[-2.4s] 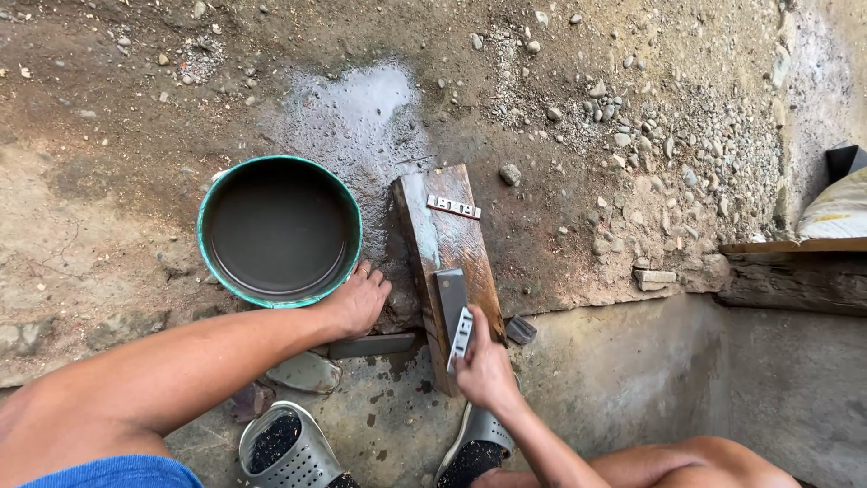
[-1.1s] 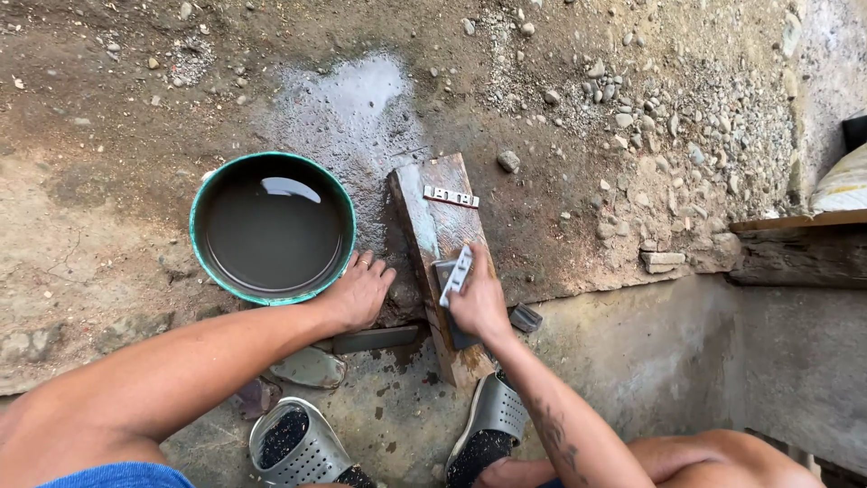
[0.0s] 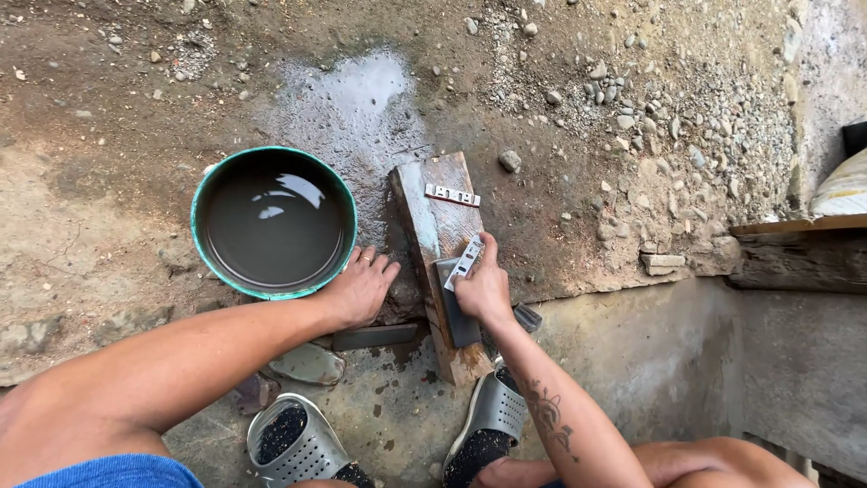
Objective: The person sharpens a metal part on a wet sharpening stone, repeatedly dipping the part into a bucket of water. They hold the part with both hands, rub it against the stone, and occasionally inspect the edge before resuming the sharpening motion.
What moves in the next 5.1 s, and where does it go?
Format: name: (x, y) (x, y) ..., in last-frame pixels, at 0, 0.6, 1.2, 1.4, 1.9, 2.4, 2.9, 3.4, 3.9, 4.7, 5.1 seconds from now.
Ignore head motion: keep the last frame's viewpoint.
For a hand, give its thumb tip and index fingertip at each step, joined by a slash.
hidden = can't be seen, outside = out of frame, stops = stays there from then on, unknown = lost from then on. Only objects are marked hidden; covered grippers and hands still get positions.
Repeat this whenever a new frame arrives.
slotted metal blade: (463, 263) (463, 338) (463, 330) (461, 272) (475, 221) (556, 300) (568, 326) (576, 321) (591, 322) (654, 306) (620, 310)
long dark rectangular sharpening stone: (458, 309) (458, 309) (458, 309) (458, 309) (458, 309) (495, 314) (401, 314) (357, 314) stops
small gray sharpening stone: (527, 317) (527, 317) (527, 317) (527, 317) (527, 317) (527, 317) (527, 317) (527, 317) (539, 323) (508, 315) (262, 217)
left hand: (377, 288)/(392, 260) (373, 293)/(389, 261) (375, 288)/(392, 256) (374, 290)/(390, 258) (389, 297)/(404, 255) (487, 372)/(490, 269) (418, 364)/(420, 269) (480, 352)/(479, 288) (544, 334)/(537, 325) (523, 317)/(529, 306) (272, 252)/(261, 228)
right hand: (463, 285)/(488, 239) (465, 350)/(486, 293) (464, 339)/(484, 283) (463, 300)/(485, 252) (477, 251)/(493, 191) (555, 311)/(548, 299) (573, 339)/(563, 334) (583, 335)/(571, 330) (597, 340)/(583, 332) (650, 323)/(640, 313) (625, 321)/(611, 317)

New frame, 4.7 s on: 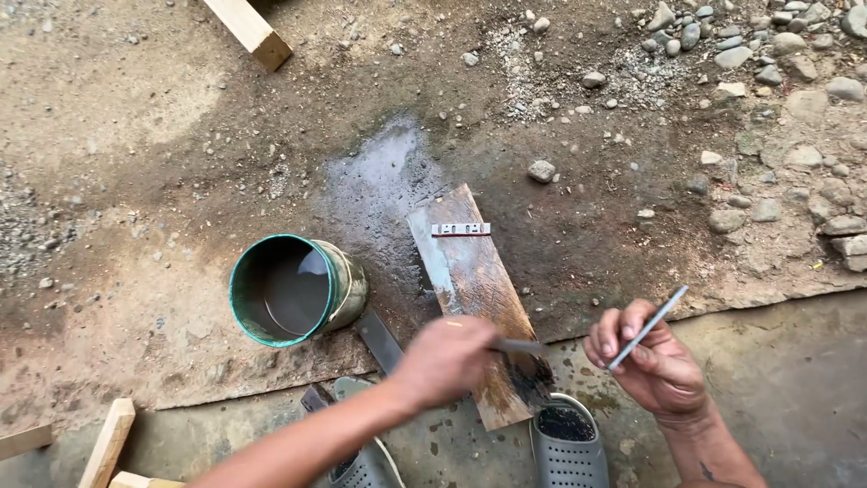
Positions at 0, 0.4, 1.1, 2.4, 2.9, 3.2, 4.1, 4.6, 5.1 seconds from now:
slotted metal blade: (648, 328) (602, 335) (544, 328) (411, 267) (493, 336) (499, 345) (495, 332) (485, 330) (491, 365)
small gray sharpening stone: (515, 347) (313, 279) (449, 304) (463, 323) stops
left hand: (486, 350)/(491, 337) (301, 306)/(298, 289) (436, 328)/(433, 314) (313, 177)/(310, 177) (361, 212)/(347, 213) (358, 214)/(344, 212) (359, 208)/(346, 209) stops
right hand: (638, 353)/(628, 338) (606, 350)/(595, 346) (532, 336)/(550, 309) (407, 286)/(420, 233) (489, 335)/(502, 296) (497, 335)/(507, 296) (495, 325)/(506, 287) (483, 331)/(493, 297) (489, 355)/(501, 317)

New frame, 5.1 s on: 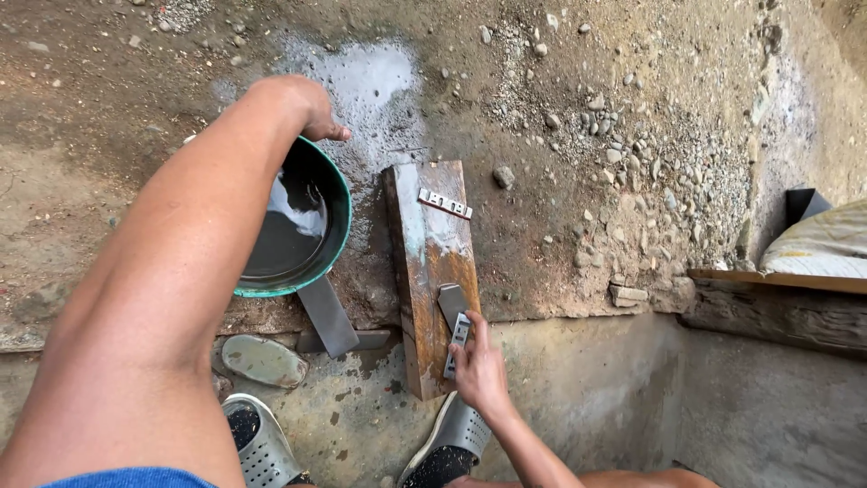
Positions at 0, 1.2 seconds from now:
slotted metal blade: (457, 346) (460, 313)
right hand: (456, 336)/(474, 303) (450, 329)/(490, 288)

